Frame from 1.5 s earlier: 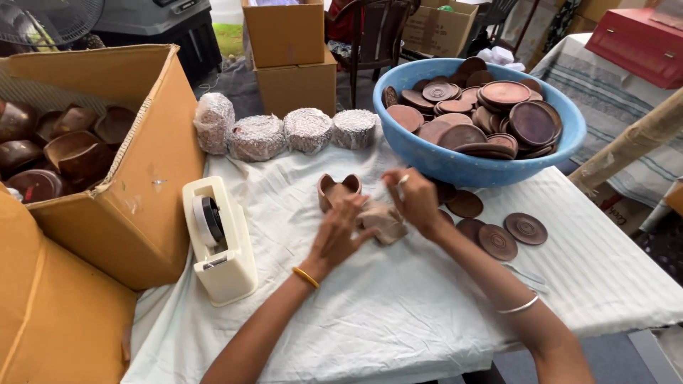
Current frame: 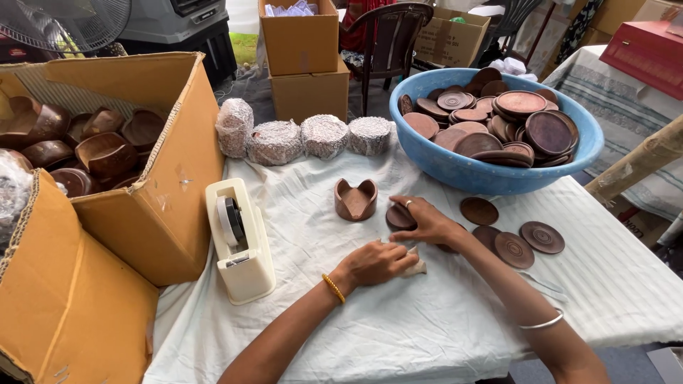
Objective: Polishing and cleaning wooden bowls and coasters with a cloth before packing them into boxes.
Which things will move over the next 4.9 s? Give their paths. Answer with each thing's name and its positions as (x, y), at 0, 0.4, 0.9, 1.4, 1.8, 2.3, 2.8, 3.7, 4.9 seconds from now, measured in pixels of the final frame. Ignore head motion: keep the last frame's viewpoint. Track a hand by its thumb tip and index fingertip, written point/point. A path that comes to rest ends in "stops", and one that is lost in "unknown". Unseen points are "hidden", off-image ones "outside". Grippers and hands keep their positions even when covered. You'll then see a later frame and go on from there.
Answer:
small stack of wooden coasters: (401, 217) (408, 219) (408, 217) (376, 182) (354, 188) (352, 191) (355, 199) stops
round wooden coaster: (486, 238) (486, 238) (486, 238) (486, 238) (486, 238) (486, 238) (493, 228) (506, 209) (442, 214)
round wooden coaster: (542, 237) (542, 237) (542, 237) (542, 237) (542, 237) (542, 237) (542, 237) (542, 237) (443, 211)
left hand: (407, 263)/(408, 257) (407, 266)/(409, 260) (406, 265)/(412, 261) (405, 260)/(414, 251) (407, 258)/(412, 251) (404, 257)/(412, 251) (403, 259)/(405, 250) (399, 250)/(400, 247) (403, 251)/(401, 247)
right hand: (392, 241)/(394, 193) (403, 237)/(399, 196) (404, 239)/(400, 203) (374, 197)/(375, 154) (357, 207)/(346, 168) (355, 214)/(346, 178) (377, 192)/(375, 148) (507, 236)/(514, 191) (436, 238)/(435, 191)

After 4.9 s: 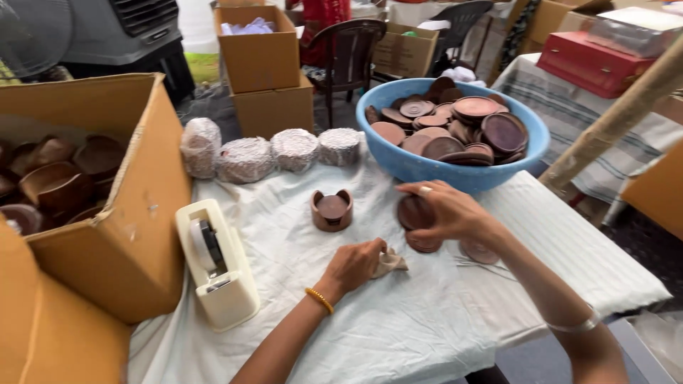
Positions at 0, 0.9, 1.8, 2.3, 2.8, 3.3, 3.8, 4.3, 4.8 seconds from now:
small stack of wooden coasters: (332, 206) hidden hidden hidden hidden hidden (325, 203) (371, 184) (385, 206)
round wooden coaster: (424, 240) (424, 240) (412, 241) (325, 198) (320, 196) (323, 196) (325, 193) (367, 171) (376, 189)
round wooden coaster: (415, 213) (329, 202) (331, 202) hidden hidden hidden hidden hidden hidden
round wooden coaster: (416, 210) (329, 200) (331, 200) hidden hidden hidden hidden hidden hidden
right hand: (412, 237)/(406, 193) (334, 226)/(323, 187) (432, 262)/(400, 227) (339, 215)/(323, 175) (333, 226)/(324, 182) (335, 222)/(322, 182) (333, 218)/(322, 182) (377, 200)/(373, 168) (383, 213)/(381, 186)

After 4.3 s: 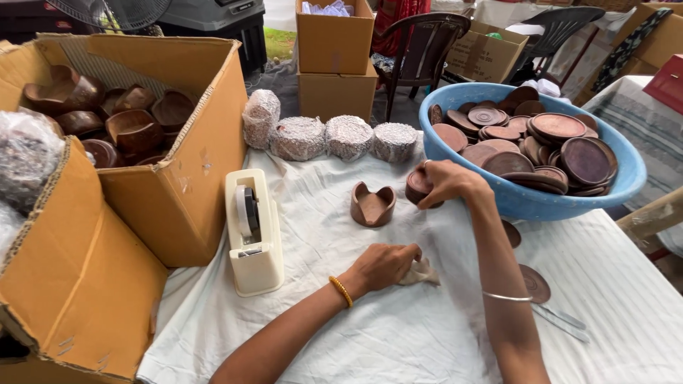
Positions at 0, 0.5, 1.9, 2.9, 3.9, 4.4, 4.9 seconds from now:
beige polishing cloth: (419, 273) (420, 274) (421, 276) (399, 281) (382, 286) (381, 283) (388, 258)
small stack of wooden coasters: (420, 192) (431, 218) stops
round wooden coaster: (420, 180) (426, 199) hidden hidden (331, 220) (342, 217) (354, 214)
left hand: (412, 259)/(413, 256) (413, 261)/(412, 259) (413, 262)/(413, 259) (337, 196)/(351, 186) (323, 210)/(315, 197) (347, 220)/(333, 202) (336, 200)/(344, 202)
right hand: (423, 210)/(426, 175) (426, 225)/(430, 195) (403, 199)/(412, 187) (379, 205)/(377, 195) (371, 275)/(384, 266) (374, 277)/(382, 261) (386, 263)/(391, 255)

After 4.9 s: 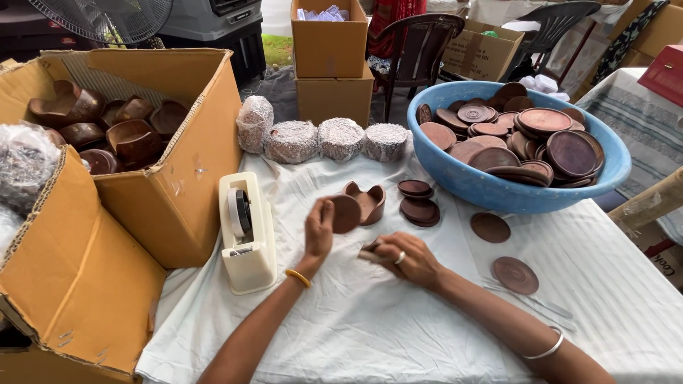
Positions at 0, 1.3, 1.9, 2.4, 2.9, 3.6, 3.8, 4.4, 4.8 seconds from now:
beige polishing cloth: (372, 254) (369, 244) (379, 228) (372, 228) (373, 225) (369, 232) (382, 229) (380, 232) (365, 234)
round wooden coaster: (341, 213) (374, 218) (371, 244) (372, 239) (370, 238) (364, 230) stops
left hand: (326, 201)/(335, 202) (357, 220)/(370, 214) (374, 240)/(380, 223) (373, 238)/(376, 228) (371, 235)/(370, 223) (371, 242)/(371, 236) (371, 233)/(367, 224) (371, 235)/(368, 228) (365, 243)/(368, 233)
right hand: (373, 259)/(378, 251) (379, 257)/(362, 238) (390, 225)/(384, 199) (380, 236)/(373, 212) (387, 237)/(378, 208) (378, 244)/(372, 217) (389, 229)/(383, 215) (384, 234)/(378, 217) (379, 242)/(367, 218)

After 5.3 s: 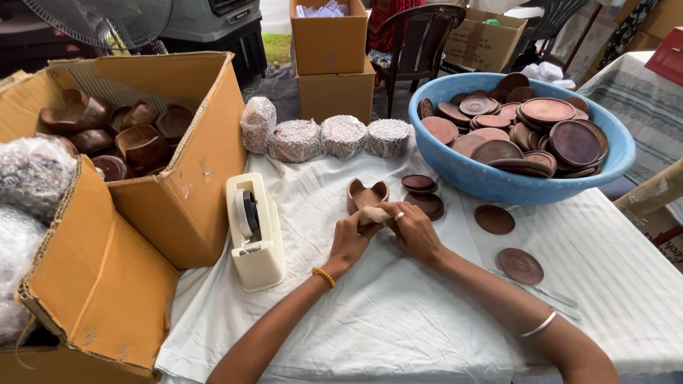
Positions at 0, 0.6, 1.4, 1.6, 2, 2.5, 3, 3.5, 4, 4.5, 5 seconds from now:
beige polishing cloth: (375, 217) (371, 217) (360, 234) (373, 218) (362, 235) (371, 223) (372, 221) (377, 218) (359, 234) (371, 219) (373, 215)
left hand: (380, 225)/(374, 215) (369, 225)/(366, 214) (368, 241)/(367, 237) (371, 229)/(368, 224) (371, 241)/(368, 236) (373, 232)/(368, 218) (373, 229)/(368, 217) (371, 227)/(369, 213) (370, 242)/(369, 235) (374, 229)/(372, 219) (369, 223)/(368, 215)
right hand: (387, 221)/(380, 205) (380, 224)/(377, 208) (371, 240)/(362, 221) (380, 227)/(375, 206) (377, 237)/(365, 222) (386, 226)/(377, 210) (387, 228)/(376, 210) (383, 222)/(378, 210) (371, 243)/(360, 220) (383, 223)/(379, 205) (387, 226)/(379, 208)

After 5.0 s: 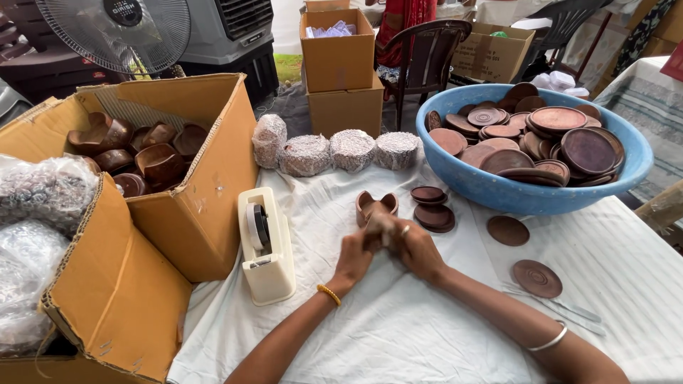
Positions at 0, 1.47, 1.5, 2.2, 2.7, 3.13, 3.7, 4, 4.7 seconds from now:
left hand: (379, 236)/(377, 228) (385, 244)/(379, 236) (385, 247)/(380, 242) (386, 245)/(381, 237) (384, 243)/(383, 236) (382, 235)/(367, 210) (354, 224)/(380, 225) (362, 228)/(386, 237) (370, 229)/(380, 239)
right hand: (396, 238)/(387, 220) (394, 239)/(383, 222) (392, 240)/(380, 225) (389, 237)/(383, 219) (386, 237)/(376, 218) (398, 231)/(392, 210) (382, 250)/(375, 232) (386, 240)/(378, 224) (391, 244)/(379, 234)

